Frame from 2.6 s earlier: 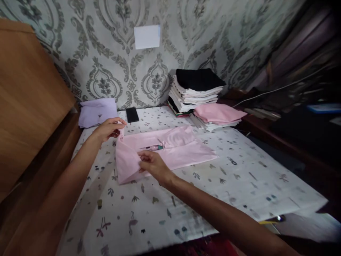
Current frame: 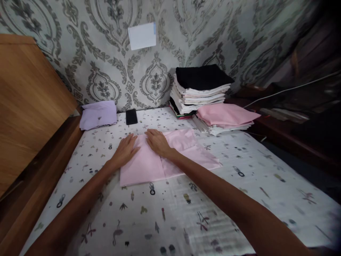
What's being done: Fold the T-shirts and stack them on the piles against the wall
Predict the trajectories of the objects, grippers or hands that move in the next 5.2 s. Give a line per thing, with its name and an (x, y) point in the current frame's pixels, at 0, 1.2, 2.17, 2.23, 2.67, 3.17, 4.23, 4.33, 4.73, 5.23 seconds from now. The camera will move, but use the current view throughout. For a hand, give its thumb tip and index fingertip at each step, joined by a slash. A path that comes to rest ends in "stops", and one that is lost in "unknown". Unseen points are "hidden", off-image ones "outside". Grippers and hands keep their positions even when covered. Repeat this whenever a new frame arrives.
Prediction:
light pink T-shirt: (163, 159) (163, 159) (168, 159) (168, 159) (171, 158) (185, 153) (196, 149) (199, 151) (191, 149) (192, 149)
left hand: (138, 148)/(137, 138) (156, 177)/(159, 180) unknown
right hand: (148, 139)/(146, 135) (166, 154)/(161, 151) (147, 147)/(150, 137) (149, 146)/(152, 137) (162, 132)/(155, 129) (201, 130)/(186, 128) (223, 125)/(212, 126) (221, 125)/(213, 128) (184, 178)/(174, 165) (188, 178)/(175, 167)

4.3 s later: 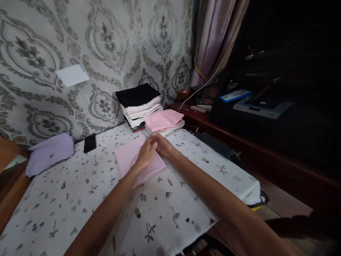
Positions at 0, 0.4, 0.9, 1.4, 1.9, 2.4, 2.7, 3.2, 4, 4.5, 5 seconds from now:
light pink T-shirt: (139, 161) (140, 160) (140, 159) (138, 162) (138, 162) (139, 163) (123, 172) (126, 151) (136, 94) (140, 92) (133, 96)
right hand: (155, 132)/(150, 136) (124, 193)/(116, 183) (126, 192)/(117, 184) (135, 148)/(134, 142) (134, 148)/(134, 142) (132, 147)/(133, 143) (135, 152)/(137, 151) (138, 133)/(136, 133) (151, 91)/(150, 89) (129, 100)/(129, 96) (94, 139)/(91, 141)

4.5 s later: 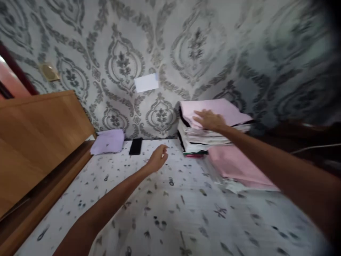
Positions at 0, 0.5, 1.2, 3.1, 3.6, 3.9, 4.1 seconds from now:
light pink T-shirt: (213, 113) (203, 116) stops
lavender Adidas T-shirt: (109, 142) (105, 142) (105, 142) (112, 240) outside outside outside
left hand: (163, 153)/(165, 147) (103, 151)/(106, 149) (102, 151)/(103, 151) (18, 158)/(32, 154) (74, 201)/(86, 194) (75, 205)/(87, 198) unknown
right hand: (192, 119)/(193, 113) (148, 173)/(143, 171) (57, 255)/(48, 246) unknown

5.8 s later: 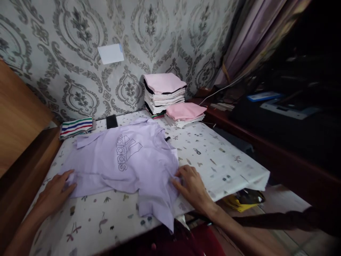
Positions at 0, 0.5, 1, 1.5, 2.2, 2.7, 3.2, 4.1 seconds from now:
lavender Adidas T-shirt: (125, 160) (123, 163) (124, 163) (130, 157) (136, 157) (134, 166) (124, 169) (132, 156)
left hand: (75, 181)/(74, 171) (71, 187)/(73, 184) (130, 165)/(130, 167) (172, 149)/(175, 153) (180, 137)/(185, 138) (180, 173)/(184, 170) (163, 213)/(166, 203) (152, 120)/(153, 119)
right hand: (172, 176)/(175, 177) (171, 187)/(174, 180) (179, 179)/(178, 180) (173, 198)/(181, 171) (203, 184)/(197, 189) (201, 212)/(194, 205) (199, 216)/(208, 224) (166, 149)/(165, 152)

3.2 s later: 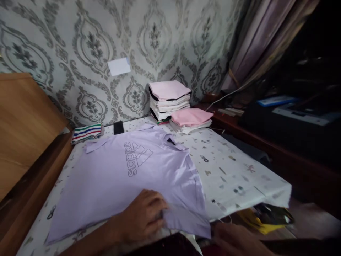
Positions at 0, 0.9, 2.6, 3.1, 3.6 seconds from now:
lavender Adidas T-shirt: (128, 174) (136, 162) stops
left hand: (165, 222)/(169, 211) (156, 126)/(158, 125) (132, 130)/(134, 127) (97, 145)/(94, 142) (90, 142)/(91, 141)
right hand: (206, 230)/(216, 240) (171, 156)/(169, 158) (147, 125)/(145, 117) unknown

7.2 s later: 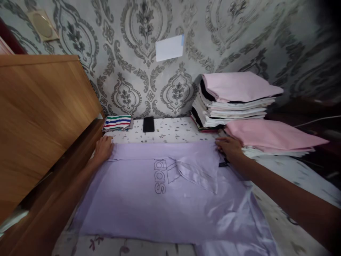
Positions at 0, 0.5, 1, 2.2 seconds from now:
left hand: (114, 145)/(115, 141) (131, 153)/(130, 144) (181, 174)/(184, 176) (124, 155)/(119, 147)
right hand: (215, 142)/(215, 140) (219, 146)/(216, 143) (212, 186)/(211, 189) (189, 162)/(186, 151)

